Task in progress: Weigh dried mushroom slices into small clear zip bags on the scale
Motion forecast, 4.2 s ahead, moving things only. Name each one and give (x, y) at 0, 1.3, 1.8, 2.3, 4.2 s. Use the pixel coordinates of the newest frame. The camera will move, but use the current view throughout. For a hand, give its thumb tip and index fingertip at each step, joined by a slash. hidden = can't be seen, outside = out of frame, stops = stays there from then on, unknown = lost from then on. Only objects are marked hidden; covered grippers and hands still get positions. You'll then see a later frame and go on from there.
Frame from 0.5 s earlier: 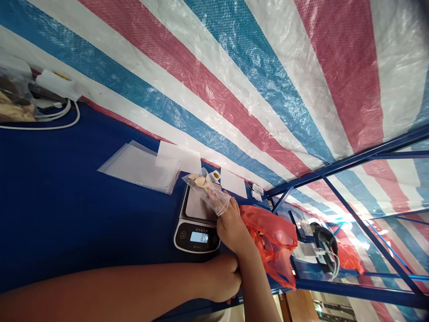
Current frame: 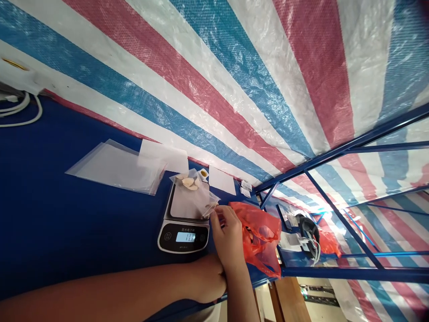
red plastic bag: (258, 235) (252, 235) (250, 239) (261, 246) (261, 246)
handful of dried mushroom slices: hidden hidden (248, 239) hidden (199, 192)
left hand: (227, 286)/(227, 288) (229, 284)/(233, 290) (230, 286)/(232, 290) (230, 286)/(232, 291) (226, 303)/(233, 299)
right hand: (215, 211)/(210, 213) (238, 255)/(255, 228) (241, 248)/(237, 235) unknown

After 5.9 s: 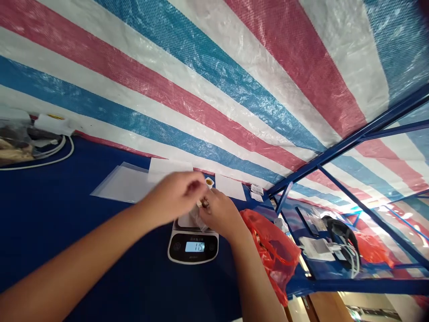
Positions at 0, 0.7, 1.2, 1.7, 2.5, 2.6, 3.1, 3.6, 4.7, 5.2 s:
small clear zip bag: (196, 215) (202, 191) (106, 190) (35, 161) outside outside outside outside outside outside
handful of dried mushroom slices: (202, 203) (236, 187) (207, 202) (203, 209) (67, 220) (65, 228) (262, 301) (164, 287) hidden hidden
small pile of pale mushroom slices: hidden (189, 172) (100, 188) (49, 265) stops
left hand: (208, 198)/(205, 204) (199, 182)/(185, 181) (136, 159)/(86, 154) (68, 114)/outside outside/(38, 221) outside/(31, 222) (60, 267)/(81, 224) (65, 274)/(78, 231) (76, 270)/(85, 229) (77, 268)/(86, 230)
right hand: (205, 206)/(200, 199) (228, 185)/(229, 186) (196, 203)/(198, 204) (190, 208)/(192, 209) (59, 226)/(57, 221) (61, 234)/(56, 231) (250, 277)/(250, 265) (149, 292)/(152, 267) unknown

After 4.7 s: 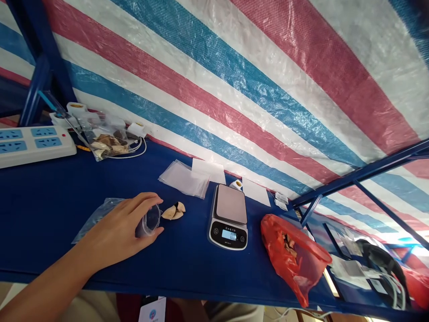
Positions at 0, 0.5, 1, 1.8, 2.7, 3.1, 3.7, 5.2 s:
small clear zip bag: (117, 216) (118, 217) (121, 220) (184, 244) (166, 263) (135, 241) (114, 214) (264, 204)
handful of dried mushroom slices: hidden hidden hidden (180, 229) (168, 234) hidden hidden (235, 194)
small pile of pale mushroom slices: (174, 211) (174, 211) (174, 211) (174, 211) (174, 211) (174, 211) (180, 218) (261, 198)
left hand: (162, 227)/(162, 202) (162, 226)/(161, 203) (163, 230)/(164, 204) (198, 250)/(196, 199) (188, 244)/(188, 210) (166, 225)/(162, 178) (149, 206)/(133, 169) (206, 170)/(203, 171)

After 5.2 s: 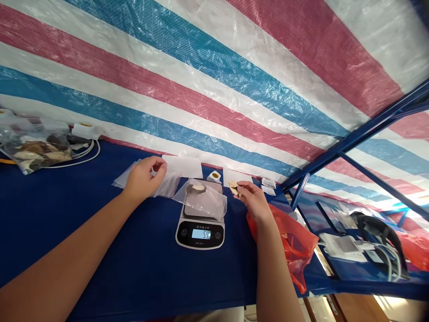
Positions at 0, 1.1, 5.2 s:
small pile of pale mushroom slices: (234, 188) (217, 198) hidden
left hand: (165, 167)/(165, 168) (204, 193)/(205, 165) outside

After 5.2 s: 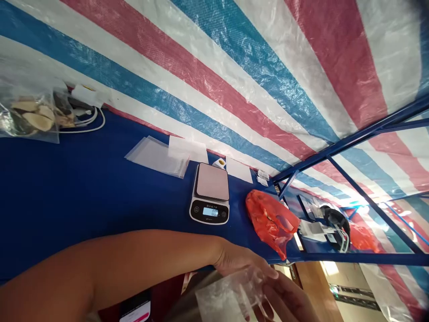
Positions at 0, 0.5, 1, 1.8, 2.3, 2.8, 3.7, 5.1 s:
small clear zip bag: (229, 297) (221, 290) (227, 289) (228, 285) (229, 286) (232, 283) (241, 273) (247, 268)
handful of dark-edged mushroom slices: hidden hidden hidden hidden (269, 207) (271, 215) (271, 251) (273, 249)
left hand: (278, 286)/(269, 299) (263, 317)/(263, 304) (270, 309)/(268, 295) (260, 311)/(271, 294) (274, 312)/(270, 294) (267, 303)/(271, 276) (275, 294)/(282, 260) (272, 290)/(268, 247)

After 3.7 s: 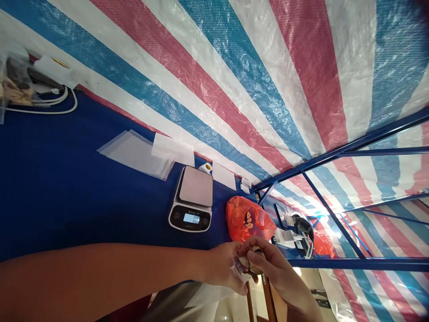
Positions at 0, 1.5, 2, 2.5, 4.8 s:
small clear zip bag: (218, 286) (225, 280) (224, 280) (224, 281) (237, 284)
handful of dark-edged mushroom slices: (249, 262) (252, 259) (254, 260) (239, 258) (241, 281)
left hand: (250, 307)/(258, 270) (247, 303)/(246, 257) unknown
right hand: (247, 250)/(243, 255) (248, 250)/(241, 253) (250, 247)/(243, 252) (242, 261)/(238, 249) (256, 299)/(247, 303)

